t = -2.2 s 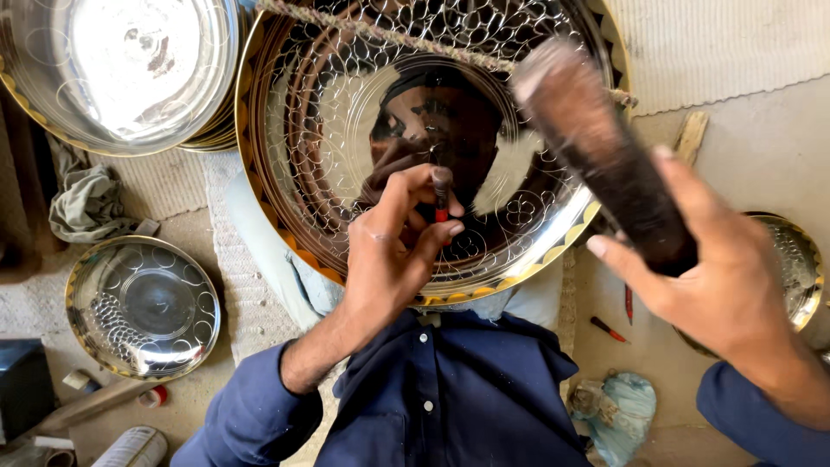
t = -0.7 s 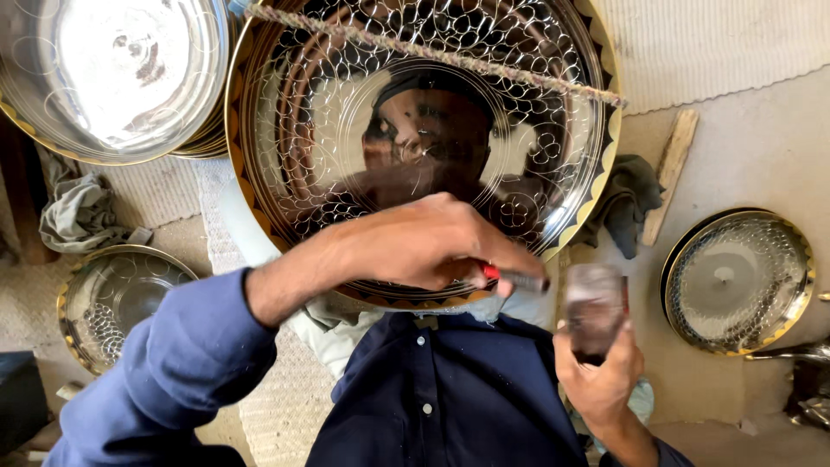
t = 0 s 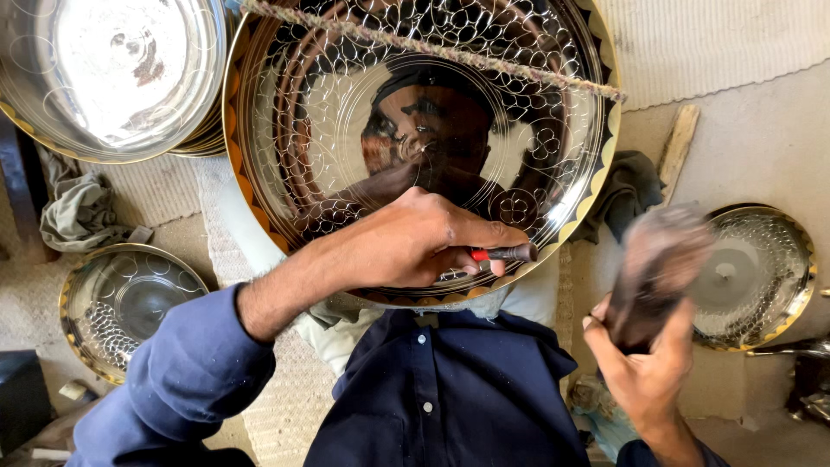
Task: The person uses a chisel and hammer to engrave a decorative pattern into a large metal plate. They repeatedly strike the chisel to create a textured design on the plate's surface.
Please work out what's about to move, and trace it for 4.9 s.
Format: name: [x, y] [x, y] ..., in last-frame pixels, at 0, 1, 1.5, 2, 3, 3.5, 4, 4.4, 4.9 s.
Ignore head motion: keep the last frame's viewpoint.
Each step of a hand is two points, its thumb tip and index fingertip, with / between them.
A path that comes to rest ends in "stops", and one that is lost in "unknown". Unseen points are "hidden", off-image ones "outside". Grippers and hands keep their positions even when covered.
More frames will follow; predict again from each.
dark wooden mallet stick: [655, 282] [600, 178] [525, 191] [561, 178] [591, 295] [640, 329] [566, 236] [528, 205] [583, 174]
small chisel with red band: [499, 254] [455, 223] [422, 229] [438, 219] [504, 275] [498, 291] [463, 236] [416, 233] [451, 223]
left hand: [473, 268]/[526, 236] [437, 243]/[464, 192] [429, 242]/[425, 202] [445, 241]/[439, 196] [479, 289]/[531, 262] [464, 295]/[519, 287] [446, 253]/[482, 201] [429, 248]/[414, 207] [450, 252]/[453, 201]
right hand: [590, 318]/[641, 278] [608, 255]/[617, 168] [608, 232]/[543, 138] [642, 232]/[617, 156] [587, 325]/[631, 285] [573, 329]/[616, 312] [610, 278]/[619, 203] [618, 238]/[557, 149] [647, 236]/[644, 149]

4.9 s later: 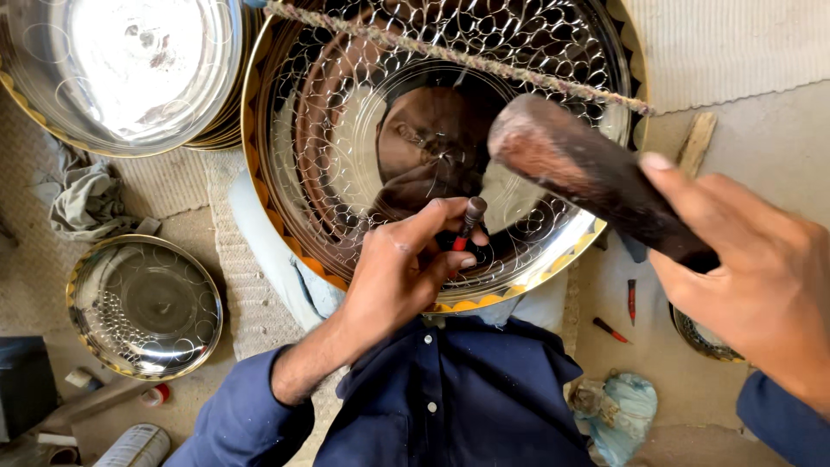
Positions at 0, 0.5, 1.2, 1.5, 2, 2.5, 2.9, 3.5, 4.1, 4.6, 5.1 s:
dark wooden mallet stick: [604, 182] [611, 234] [601, 322] [607, 348] [579, 325] [601, 292] [600, 236] [559, 179] [719, 177] [645, 219] [629, 215]
small chisel with red band: [467, 227] [500, 244] [510, 297] [506, 309] [499, 300] [479, 236] [476, 238] [439, 226] [479, 231] [493, 245] [484, 233]
left hand: [465, 256]/[470, 205] [479, 271]/[517, 220] [479, 307]/[542, 293] [464, 307]/[538, 323] [472, 308]/[526, 308] [464, 270]/[488, 217] [457, 268]/[493, 219] [442, 261]/[436, 212] [466, 261]/[491, 209] [481, 277]/[510, 224] [473, 262]/[496, 210]
right hand: [667, 248]/[671, 159] [619, 296]/[655, 214] [584, 346]/[642, 317] [587, 342]/[620, 330] [592, 345]/[624, 332] [598, 331]/[640, 287] [628, 288]/[669, 213] [630, 250]/[590, 164] [654, 264]/[740, 174] [622, 303]/[650, 213] [620, 294]/[642, 203]

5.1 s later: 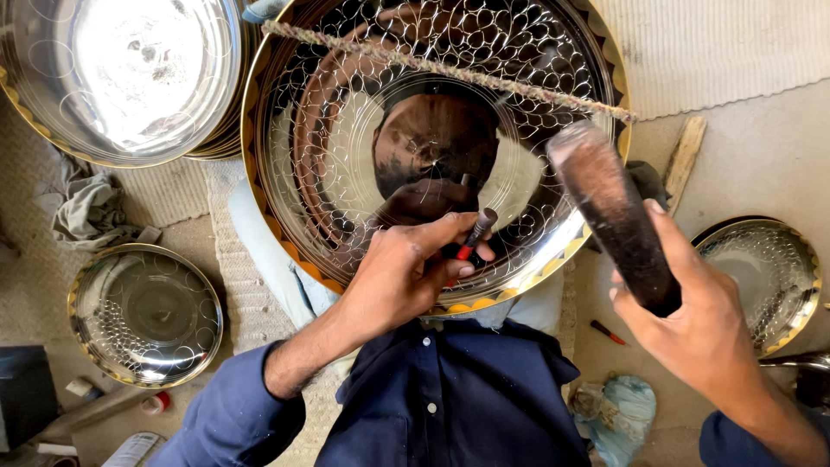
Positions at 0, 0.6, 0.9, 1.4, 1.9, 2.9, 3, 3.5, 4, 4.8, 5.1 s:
dark wooden mallet stick: [615, 218] [563, 231] [695, 261] [700, 214] [795, 252] [624, 181] [632, 189] [680, 278] [619, 298] [758, 283] [718, 197]
small chisel with red band: [473, 237] [465, 236] [444, 201] [477, 184] [476, 183] [496, 195] [506, 196] [541, 245] [539, 271] [526, 214] [520, 206]
left hand: [464, 266]/[484, 215] [460, 263]/[481, 219] [454, 224]/[453, 187] [482, 209]/[476, 153] [473, 206]/[475, 148] [484, 215]/[497, 161] [493, 215]/[515, 162] [514, 245]/[583, 229] [510, 273]/[581, 280] [499, 231]/[551, 193] [491, 226]/[536, 180]
right hand: [609, 295]/[626, 206] [625, 292]/[597, 212] [585, 273]/[657, 237] [598, 280]/[639, 249] [723, 236]/[749, 248] [671, 248]/[669, 146] [672, 252]/[687, 163] [613, 296]/[715, 263] [593, 314]/[624, 296] [663, 284]/[811, 260] [636, 258]/[690, 210]

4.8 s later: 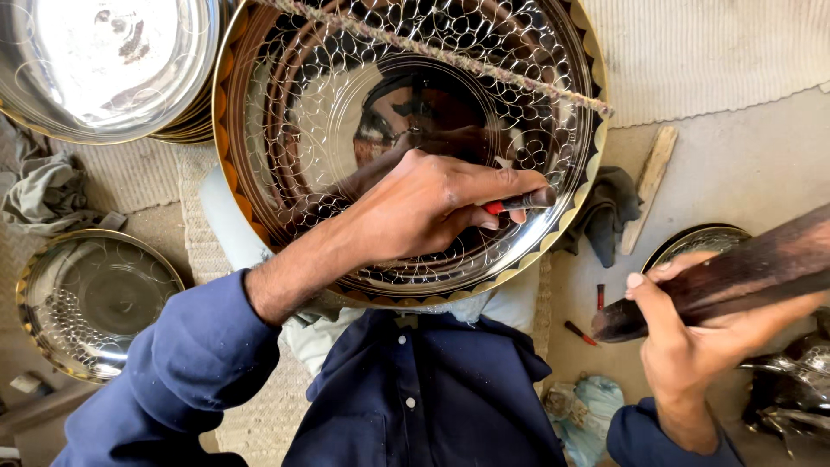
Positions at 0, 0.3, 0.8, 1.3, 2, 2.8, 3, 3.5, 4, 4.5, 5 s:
dark wooden mallet stick: [733, 276] [699, 192] [588, 176] [545, 137] [598, 235] [577, 293] [626, 279] [592, 227] [656, 130] [504, 150] [573, 142]
small chisel with red band: [516, 202] [510, 194] [481, 185] [425, 183] [506, 214] [509, 268] [507, 190] [494, 210] [452, 183] [411, 196] [435, 186]
left hand: [488, 219]/[542, 180] [480, 214]/[527, 168] [461, 200]/[490, 149] [436, 195]/[423, 154] [485, 230]/[532, 188] [488, 260]/[550, 259] [490, 217]/[523, 171] [465, 225]/[513, 189] [432, 206]/[455, 161] [424, 204]/[407, 167] [437, 207]/[436, 161]
right hand: [643, 278]/[783, 255] [619, 252]/[673, 203] [647, 231]/[676, 145] [641, 200]/[589, 96] [618, 289]/[671, 223] [569, 306]/[638, 291] [581, 297]/[654, 275] [620, 268]/[656, 225] [625, 213]/[654, 125] [609, 189]/[541, 89] [655, 208]/[605, 111]

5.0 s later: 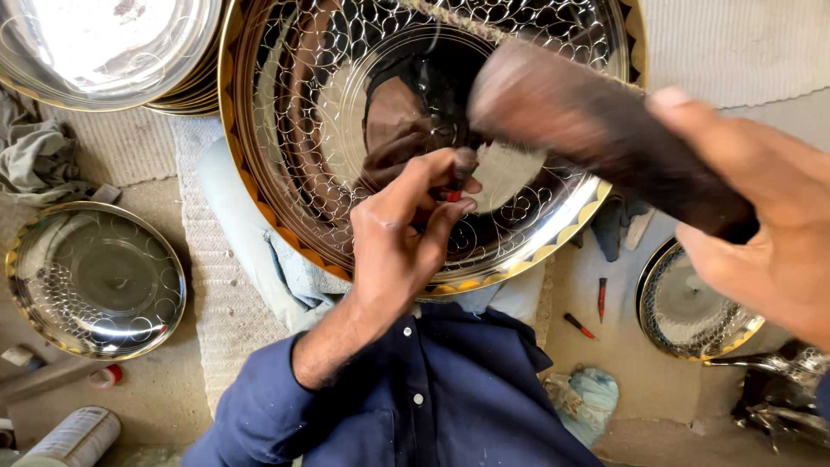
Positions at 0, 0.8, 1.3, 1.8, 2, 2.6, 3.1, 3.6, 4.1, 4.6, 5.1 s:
dark wooden mallet stick: [610, 140] [675, 273] [622, 270] [603, 213] [587, 194] [525, 134] [537, 166] [581, 163] [620, 176] [590, 284] [603, 354]
small chisel with red band: [458, 180] [529, 250] [499, 187] [496, 207] [475, 198] [410, 198] [423, 201] [453, 194] [480, 206] [513, 259] [531, 275]
left hand: [458, 202]/[461, 154] [504, 254]/[567, 238] [486, 202]/[515, 164] [464, 223]/[514, 179] [448, 211]/[481, 165] [430, 209]/[407, 185] [442, 210]/[422, 181] [457, 218]/[456, 170] [455, 229]/[487, 185] [483, 264]/[543, 249] [494, 270]/[558, 281]
right hand: [691, 214]/[652, 109] [594, 299]/[655, 265] [598, 293]/[664, 267] [646, 258]/[681, 209] [641, 241]/[668, 155] [651, 203]/[557, 124] [662, 218]/[561, 125] [672, 231]/[631, 132] [642, 246]/[668, 157] [605, 316]/[660, 280] [561, 325]/[595, 323]

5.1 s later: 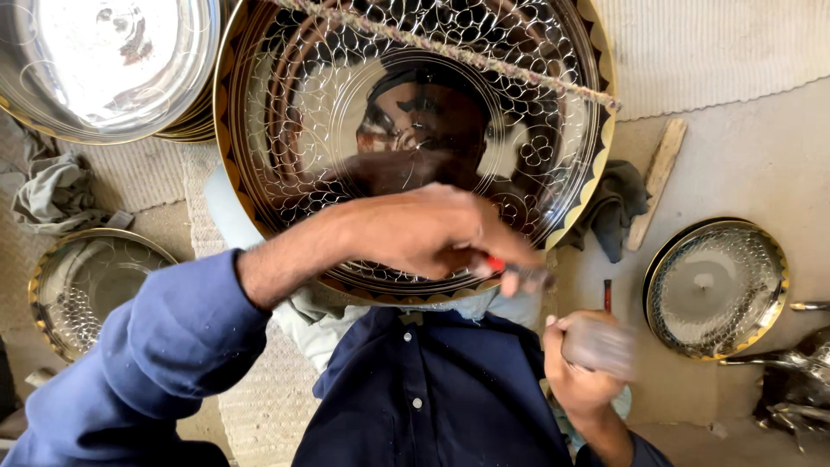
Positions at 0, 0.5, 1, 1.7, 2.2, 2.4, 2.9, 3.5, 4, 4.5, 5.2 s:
dark wooden mallet stick: [597, 348] [637, 324] [581, 316] [576, 205] [544, 151] [579, 152] [586, 262] [626, 306] [596, 279] [761, 212] [672, 99]
small chisel with red band: [516, 271] [511, 272] [511, 279] [414, 209] [426, 209] [447, 210] [501, 253] [520, 263] [512, 255] [491, 221] [425, 208]
left hand: [480, 269]/[542, 275] [482, 280]/[546, 268] [487, 289]/[550, 283] [438, 227]/[406, 188] [439, 231]/[421, 187] [447, 236]/[443, 187] [477, 267]/[523, 236] [487, 267]/[553, 249] [490, 276]/[536, 238] [470, 240]/[507, 191] [446, 228]/[420, 185]
right hand: [555, 321]/[586, 317] [556, 335]/[636, 320] [566, 332]/[621, 329] [621, 251]/[642, 204] [625, 226]/[576, 123] [640, 227]/[615, 129] [613, 312]/[664, 251] [602, 328]/[678, 305] [613, 318]/[662, 274] [656, 277]/[761, 223] [627, 199]/[697, 63]

